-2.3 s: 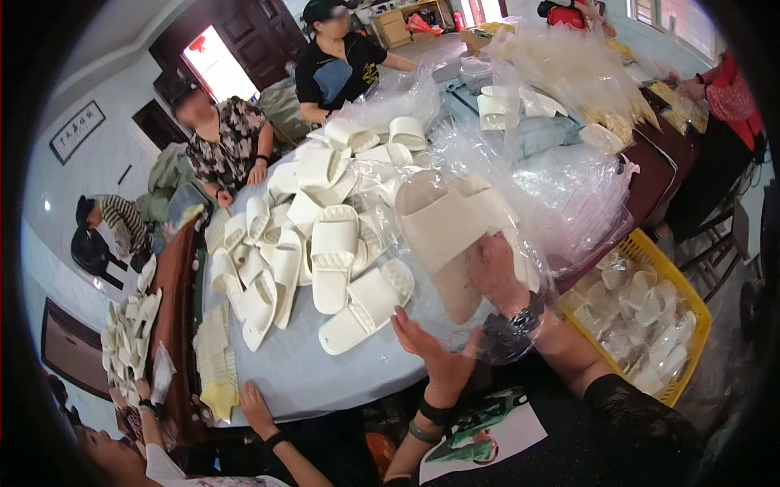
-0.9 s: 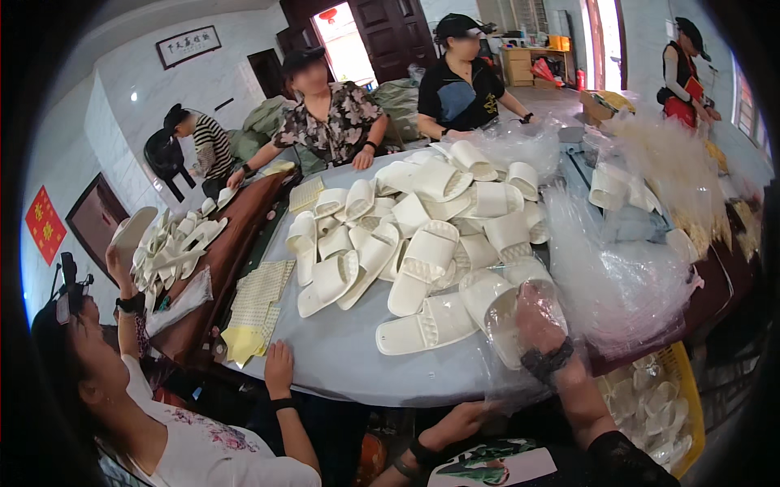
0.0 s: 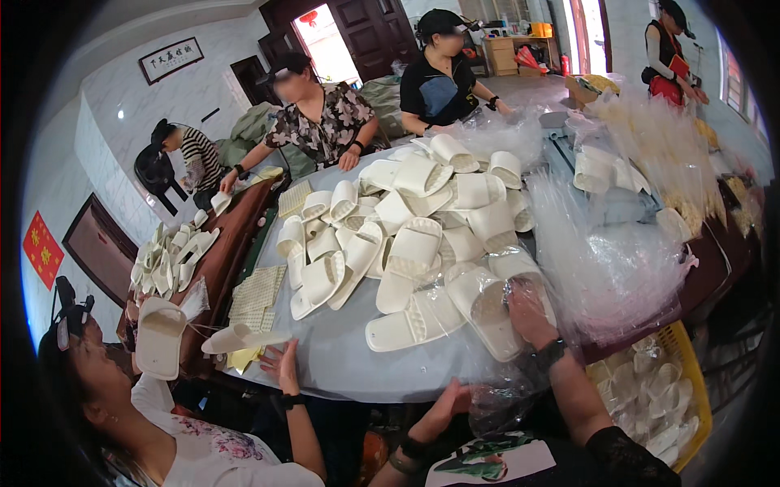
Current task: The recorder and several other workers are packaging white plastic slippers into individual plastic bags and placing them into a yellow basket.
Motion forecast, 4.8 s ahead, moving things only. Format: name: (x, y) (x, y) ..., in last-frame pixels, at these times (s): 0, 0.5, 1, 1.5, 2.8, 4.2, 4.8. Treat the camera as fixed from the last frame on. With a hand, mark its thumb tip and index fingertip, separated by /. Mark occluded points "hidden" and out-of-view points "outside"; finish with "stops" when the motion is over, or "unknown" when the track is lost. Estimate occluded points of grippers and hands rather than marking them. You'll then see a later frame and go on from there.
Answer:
pair of white slippers: (502, 301) (516, 306) (510, 305) (510, 305) (516, 324) (503, 308) (496, 331)
clear plastic bag: (506, 331) (521, 326) (508, 332) (513, 332) (518, 332) (503, 321) (496, 337)
left hand: (456, 379)/(487, 385) (498, 400)/(513, 378) (460, 385)/(466, 373) (483, 396)/(488, 381) (499, 386)/(492, 373) (486, 338)/(470, 313) (478, 342)/(471, 324)
right hand: (511, 302)/(510, 288) (525, 336)/(520, 317) (605, 370)/(612, 342) (560, 368)/(558, 357) (519, 338)/(537, 310) (510, 310)/(519, 289) (492, 327)/(494, 286)

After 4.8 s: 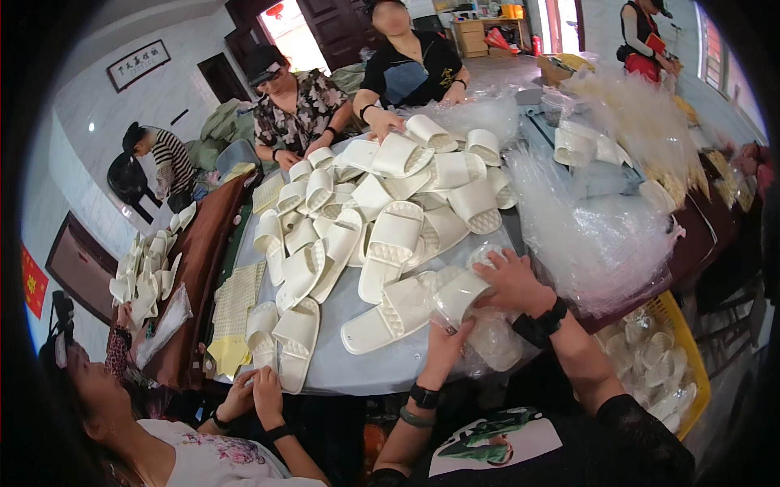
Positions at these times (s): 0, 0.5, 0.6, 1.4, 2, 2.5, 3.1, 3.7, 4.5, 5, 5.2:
pair of white slippers: (485, 310) (510, 318) (511, 320) (486, 306) (646, 330) (663, 349) (624, 364) hidden hidden hidden hidden
clear plastic bag: (485, 317) (510, 325) (511, 325) (471, 311) (626, 338) (656, 353) (623, 366) hidden hidden hidden hidden
white slipper: (390, 314) (390, 314) (390, 314) (390, 314) (390, 314) (390, 314) (390, 314) (420, 301) (482, 288) stops
white slipper: (390, 250) (390, 250) (390, 250) (390, 250) (390, 250) (390, 250) (390, 250) (390, 250) (429, 299) (426, 298) (434, 305)
left hand: (468, 323)/(459, 306) (489, 343)/(479, 318) (493, 345)/(480, 318) (447, 352)/(441, 337) (581, 388)/(598, 363) (516, 385)/(524, 367) (533, 376)/(535, 366) (409, 323)/(382, 301) (431, 321)/(394, 301) (433, 325)/(397, 303) (500, 330)/(474, 292)
right hand: (481, 307)/(479, 265) (578, 335)/(582, 333) (578, 331)/(578, 330) (546, 347)/(538, 325) (646, 380)/(648, 367) (656, 365)/(655, 366) (630, 358)/(625, 353) (520, 367)/(514, 347) (494, 329)/(500, 310) (573, 176)/(597, 134) (559, 160)/(594, 123)

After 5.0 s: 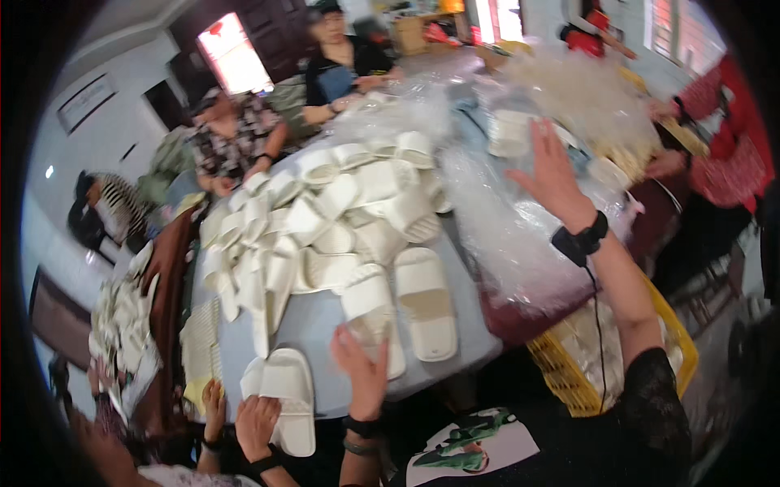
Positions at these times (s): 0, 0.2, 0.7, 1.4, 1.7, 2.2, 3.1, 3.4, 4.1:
white slipper: (425, 302) (425, 302) (425, 302) (425, 302) (425, 302) (430, 299) (481, 300) (562, 327) (539, 324)
white slipper: (372, 317) (380, 324) (380, 324) (380, 324) (380, 324) (380, 324) (464, 329) (515, 289) (508, 323)
clear plastic bag: hidden hidden (558, 200) (542, 294) (413, 326) (285, 363) (313, 333) (369, 326) (358, 332)
left hand: (384, 342)/(345, 325) (451, 341)/(416, 308) (533, 311)/(545, 270) (533, 374)/(500, 300) (500, 446)/(439, 339) (252, 406)/(257, 404) (361, 341)/(356, 327) (437, 323)/(429, 317) (410, 297)/(406, 291)
right hand: (512, 170)/(536, 122) (497, 153)/(532, 109) (552, 203)/(541, 216) (531, 333)/(529, 313) (474, 339)/(463, 317) (436, 339)/(434, 307) (470, 306)/(466, 290) (503, 312)/(499, 286) (534, 298)/(505, 291)

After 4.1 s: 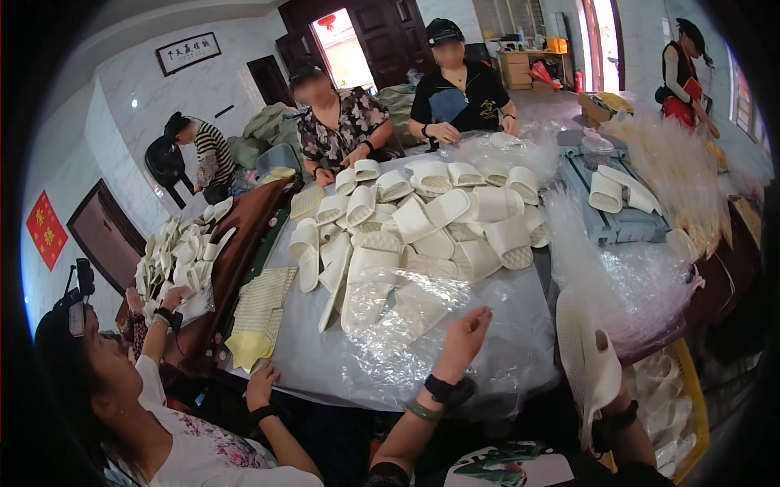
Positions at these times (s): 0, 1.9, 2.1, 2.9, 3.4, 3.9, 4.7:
white slipper: (597, 365) (541, 365) (540, 346) (555, 332) (551, 323) (559, 308) (544, 308)
white slipper: (578, 353) (549, 415) (546, 397) (527, 380) (519, 360) (528, 355) (516, 341)
clear plastic bag: (433, 335) (430, 339) (419, 342) (485, 290) (517, 269) (520, 278) (506, 275)
left hand: (491, 315)/(488, 309) (507, 321)/(505, 315) (510, 339)/(507, 328) (548, 348)/(559, 331) (496, 338)/(468, 313) (486, 335)/(486, 313) (499, 356)/(500, 339)
right hand: (599, 340)/(577, 328) (561, 392)/(546, 379) (551, 376)/(536, 362) (537, 368)/(536, 338) (534, 345)/(533, 325) (548, 340)/(542, 322) (543, 331)/(540, 323)

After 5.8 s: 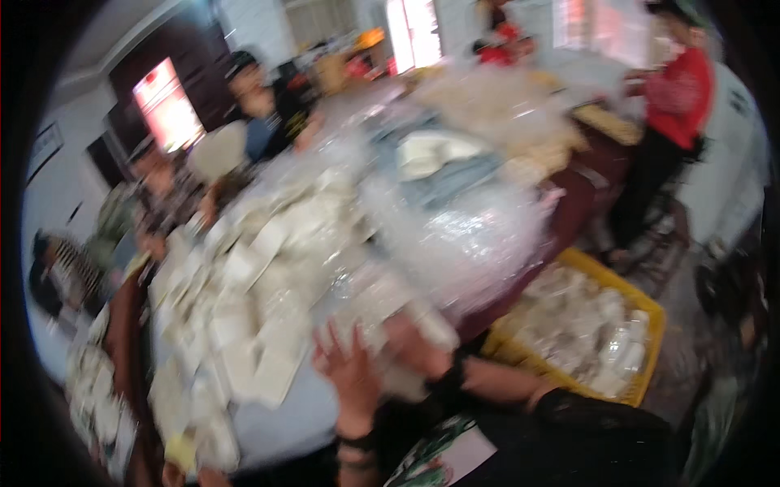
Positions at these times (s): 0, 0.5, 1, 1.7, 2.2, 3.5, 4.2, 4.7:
white slipper: (414, 310) (411, 284) (387, 251) (385, 273) (365, 278) (389, 309) (394, 312) (416, 329)
white slipper: (384, 335) (359, 297) (354, 297) (362, 312) (341, 322) (353, 336) (370, 352) (407, 371)
clear plastic bag: (372, 292) (368, 268) (358, 277) (361, 303) (368, 323) (387, 344) (387, 337) (425, 352)
left hand: (373, 354)/(355, 325) (422, 383)/(434, 355) (377, 366)/(341, 349) (397, 411)/(386, 383) (394, 419)/(386, 395) (381, 392)/(380, 378) (433, 369)/(425, 361) (401, 392)/(403, 376)
right hand: (391, 341)/(388, 331) (384, 305)/(381, 293) (382, 277)/(373, 262) (382, 291)/(375, 284) (367, 313)/(367, 307) (473, 355)/(468, 349) (455, 353)/(445, 351) (455, 361)/(446, 346)

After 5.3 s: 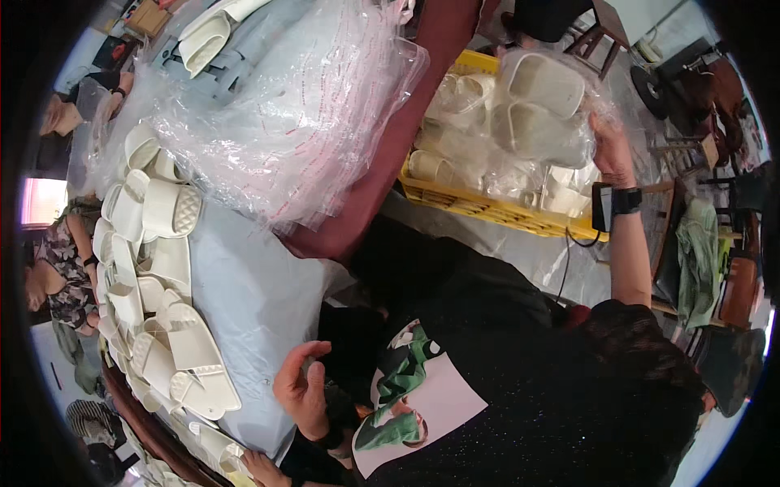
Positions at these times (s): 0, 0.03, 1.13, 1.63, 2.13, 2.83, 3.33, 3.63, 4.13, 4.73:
white slipper: (201, 353) (201, 353) (201, 353) (201, 358) (198, 335) (228, 292) stops
white slipper: (171, 371) (171, 371) (171, 371) (171, 371) (172, 369) (195, 334) (221, 345) stops
clear plastic bag: hidden hidden hidden hidden hidden hidden (300, 105) (300, 105) (319, 115) (289, 212)
left hand: (316, 364)/(312, 347) (318, 363)/(314, 346) (338, 328)/(329, 315) (226, 364)/(198, 372) (194, 360)/(166, 350) (221, 318)/(188, 316) (302, 167)/(264, 140) (321, 141)/(268, 112) (324, 148)/(292, 123) (280, 140)/(221, 140)
right hand: (593, 114)/(584, 93) (583, 115)/(574, 95) (472, 166)/(474, 143) (457, 191)/(454, 182) (445, 223)/(439, 215) (341, 198)/(332, 187) (292, 111)/(278, 106) (295, 99)/(280, 100) (340, 131)/(318, 127) (366, 289)/(344, 293)

